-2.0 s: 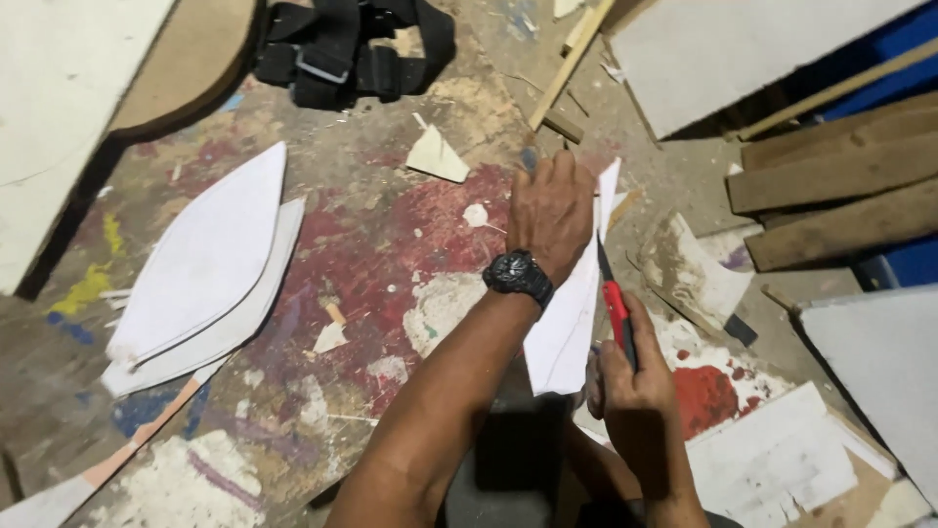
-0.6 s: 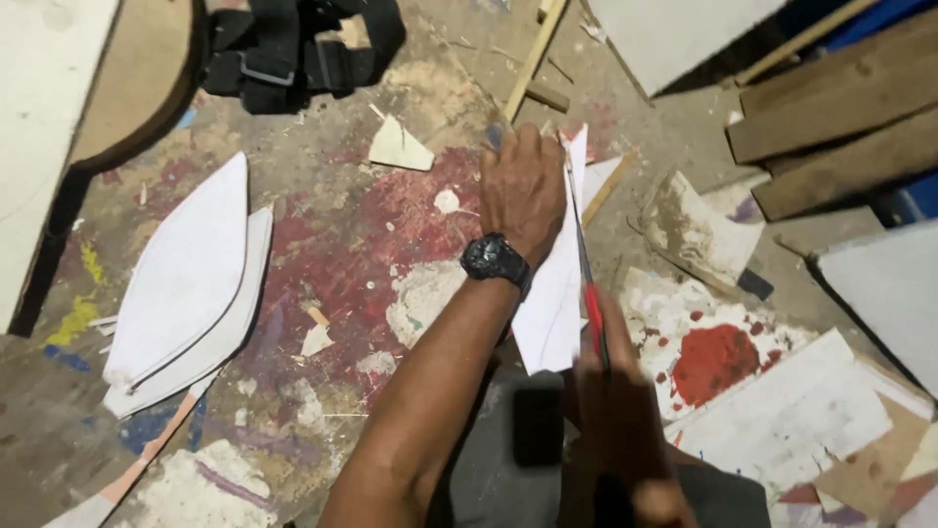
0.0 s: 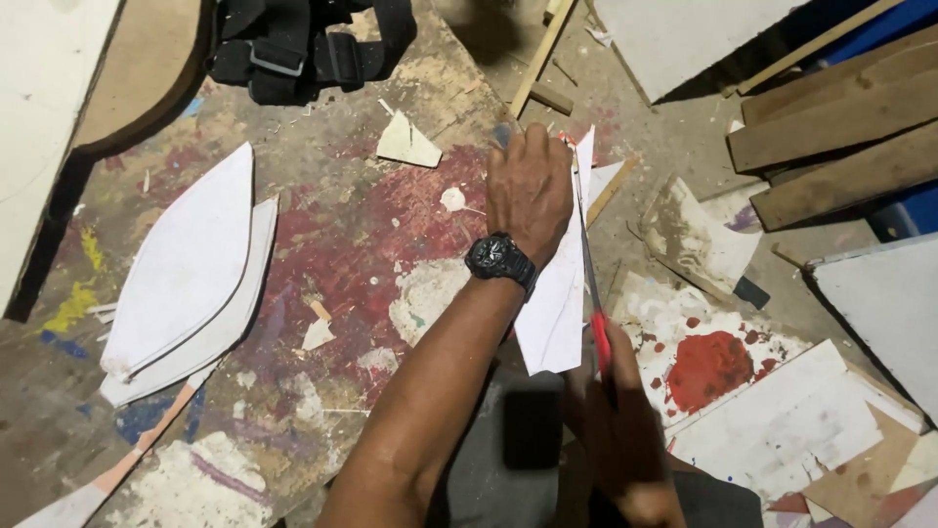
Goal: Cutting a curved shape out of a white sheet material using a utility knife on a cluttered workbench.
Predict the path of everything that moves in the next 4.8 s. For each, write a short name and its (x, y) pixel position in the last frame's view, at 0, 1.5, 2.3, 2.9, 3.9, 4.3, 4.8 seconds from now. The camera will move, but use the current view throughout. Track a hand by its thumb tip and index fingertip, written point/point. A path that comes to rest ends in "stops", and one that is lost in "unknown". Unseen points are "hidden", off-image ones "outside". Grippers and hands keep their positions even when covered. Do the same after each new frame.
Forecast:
small hand saw with red and black handle: (598, 320) (598, 311) (591, 271) (590, 258) (620, 311) (590, 234) (605, 314)
pointed white sheet with a curved cut: (560, 282) (556, 283) (556, 282) (552, 268) (558, 251) (557, 249) (557, 264)
left hand: (549, 152)/(552, 156) (560, 148)/(569, 149) (557, 148)/(563, 156) (553, 143)/(559, 143) (548, 134)/(559, 132) (552, 133)/(562, 131) (538, 143)/(556, 136)
right hand: (589, 376)/(598, 335) (593, 372)/(605, 306) (588, 325)/(602, 266) (586, 312)/(598, 253) (587, 385)/(618, 329) (590, 289)/(604, 235) (589, 366)/(593, 342)

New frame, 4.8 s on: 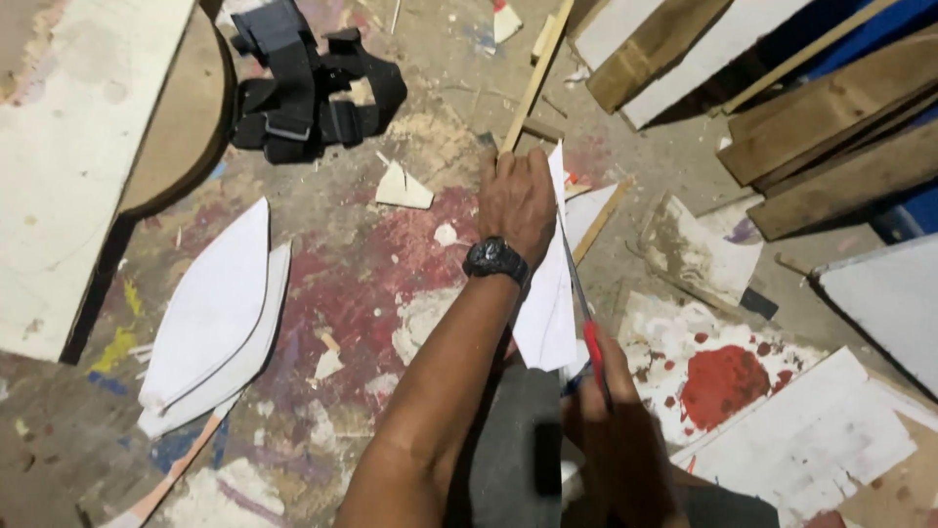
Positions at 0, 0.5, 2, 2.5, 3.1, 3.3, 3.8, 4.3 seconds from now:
small hand saw with red and black handle: (591, 329) (582, 273) (572, 275) (570, 280) (596, 360) (581, 323) (575, 315) (575, 302)
left hand: (526, 176)/(541, 170) (542, 173)/(541, 168) (542, 246)/(544, 200) (544, 249)/(547, 203) (535, 255)/(545, 203) (538, 254)/(545, 203) (538, 253)/(543, 203) (546, 246)/(550, 204)
right hand: (579, 377)/(581, 355) (575, 319)/(584, 264) (575, 325)/(582, 272) (570, 328)/(578, 273) (599, 420)/(603, 355) (581, 376)/(583, 322) (573, 369)/(582, 307) (573, 349)/(583, 292)

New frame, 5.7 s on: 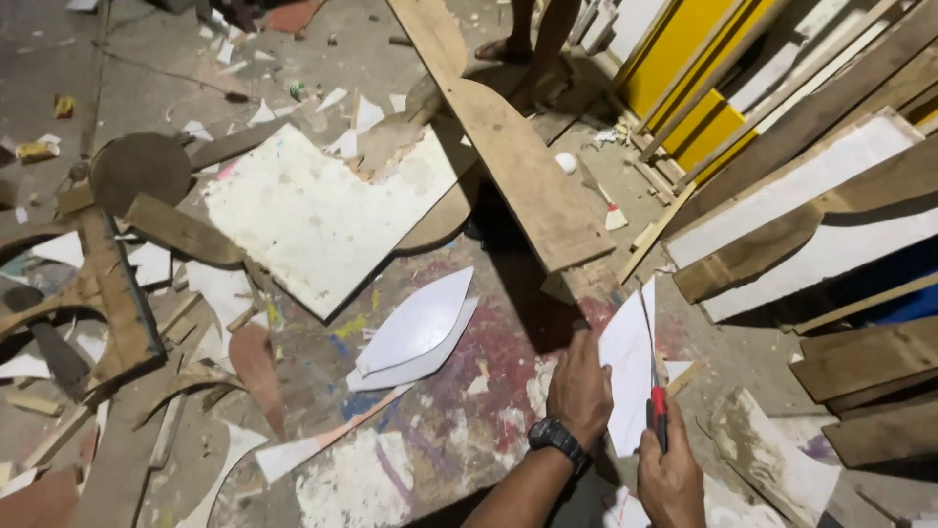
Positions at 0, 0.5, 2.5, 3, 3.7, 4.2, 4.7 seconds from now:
small hand saw with red and black handle: (658, 395) (707, 473) hidden hidden outside outside outside
pointed white sheet with a curved cut: (629, 367) (672, 408) (402, 420) (402, 420) (402, 420) (402, 420) (418, 393)
long wooden plank with a curved notch: (476, 103) (476, 103) (454, 207) (466, 211) (435, 351) (454, 328) (452, 329)
left hand: (606, 370)/(597, 338) (653, 420)/(643, 408) (451, 214)/(507, 198) (486, 248)/(535, 205) (473, 411)/(504, 330) (488, 363)/(511, 317) (430, 456)/(402, 396)
right hand: (649, 430)/(670, 401) (708, 512)/(729, 477) unknown

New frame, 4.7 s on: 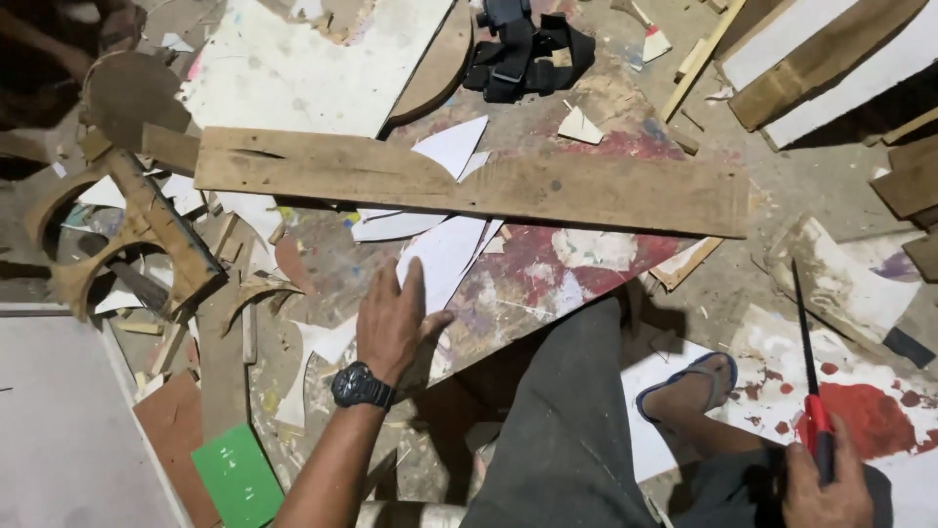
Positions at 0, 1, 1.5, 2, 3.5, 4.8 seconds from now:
small hand saw with red and black handle: (813, 399) (845, 392) (788, 227) (826, 218) (733, 257) (746, 344)
pointed white sheet with a curved cut: (437, 261) (479, 76) (498, 105) (487, 117) stops
long wooden plank with a curved notch: (462, 192) (462, 192) (462, 192) (441, 198) (422, 267) (452, 260)
left hand: (455, 314)/(416, 264) (450, 77)/(452, 76) (476, 120)/(463, 106) (477, 183)/(448, 141) (494, 249)/(487, 242) (708, 236)/(690, 240)
right hand: (796, 444)/(831, 415) (818, 434)/(858, 407) (772, 243)/(795, 239) (798, 267)/(832, 244) (705, 288)/(747, 267) (752, 395)/(755, 359)

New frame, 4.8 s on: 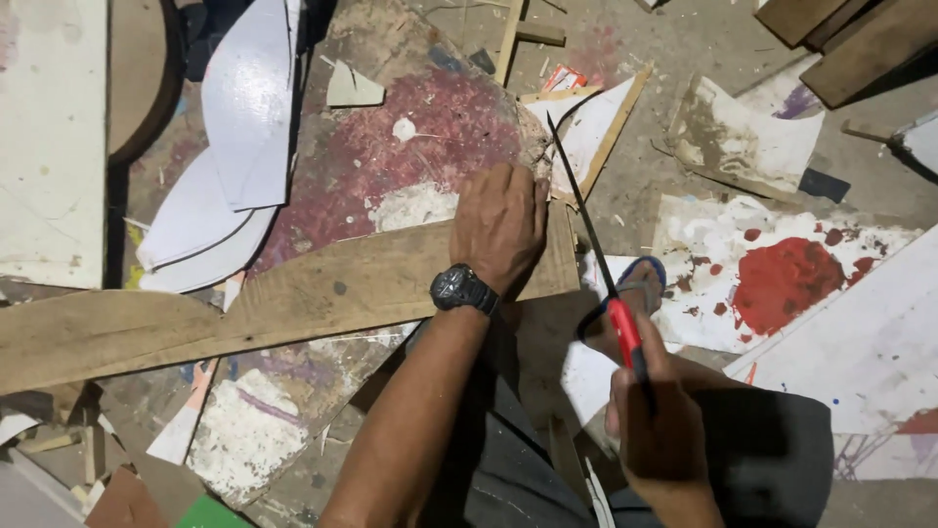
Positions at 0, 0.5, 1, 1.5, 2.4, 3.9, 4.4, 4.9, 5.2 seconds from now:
small hand saw with red and black handle: (616, 304) (616, 348) (639, 365) (607, 303) (593, 272) (595, 302) (596, 314) (600, 343) (592, 297)
long wooden plank with a curved notch: (246, 317) (248, 315) (253, 289) (244, 303) (230, 280) (234, 277) (231, 273) (229, 274) (231, 263)
left hand: (541, 184)/(525, 193) (550, 188)/(532, 196) (582, 199)/(548, 218) (569, 189)/(532, 214) (561, 192)/(522, 187) (552, 181)/(518, 191) stops
right hand: (626, 370)/(633, 314) (625, 425)/(636, 366) (647, 445)/(655, 380) (607, 367)/(623, 304) (592, 335)/(607, 273) (596, 363)/(601, 304) (597, 386)/(610, 337) (596, 410)/(608, 345) (589, 358)/(600, 296)

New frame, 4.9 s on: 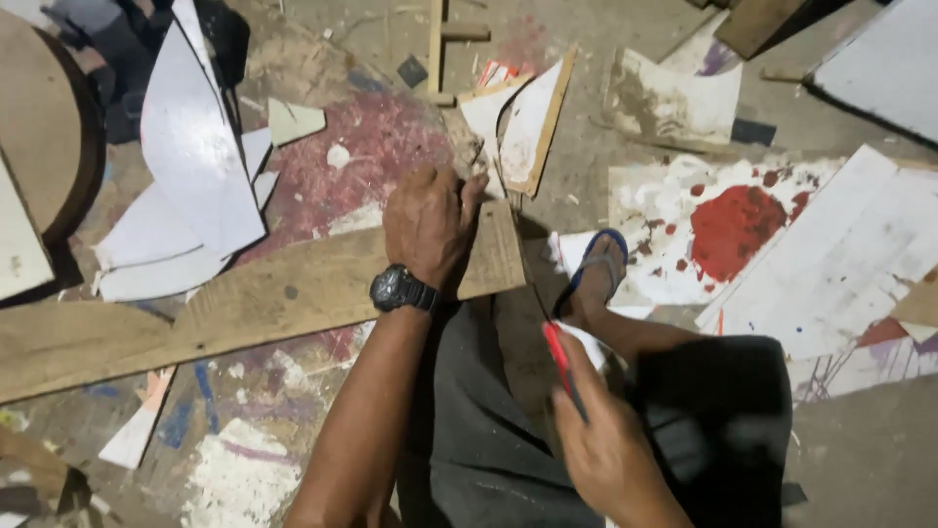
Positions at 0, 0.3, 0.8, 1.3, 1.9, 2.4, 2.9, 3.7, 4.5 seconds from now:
small hand saw with red and black handle: (550, 329) (537, 287) (534, 281) (547, 348) (562, 359) (557, 373) (560, 372) (579, 336) (527, 219)
long wooden plank with a curved notch: (191, 331) (190, 319) (188, 310) (181, 320) (193, 310) (194, 306) (196, 308) (189, 311) (207, 325)
left hand: (480, 181)/(451, 202) (478, 183)/(452, 203) (480, 184)/(451, 202) (477, 179)/(449, 202) (475, 177)/(452, 200) (475, 175)/(451, 202) (473, 174)/(448, 198) (475, 174)/(451, 198) (454, 255)/(423, 236)
right hand: (557, 392)/(558, 329) (544, 344)/(545, 285) (537, 340)/(542, 281) (553, 422)/(559, 369) (562, 432)/(570, 360) (557, 441)/(558, 367) (561, 441)/(564, 370) (586, 408)/(591, 349) (516, 244)/(527, 216)

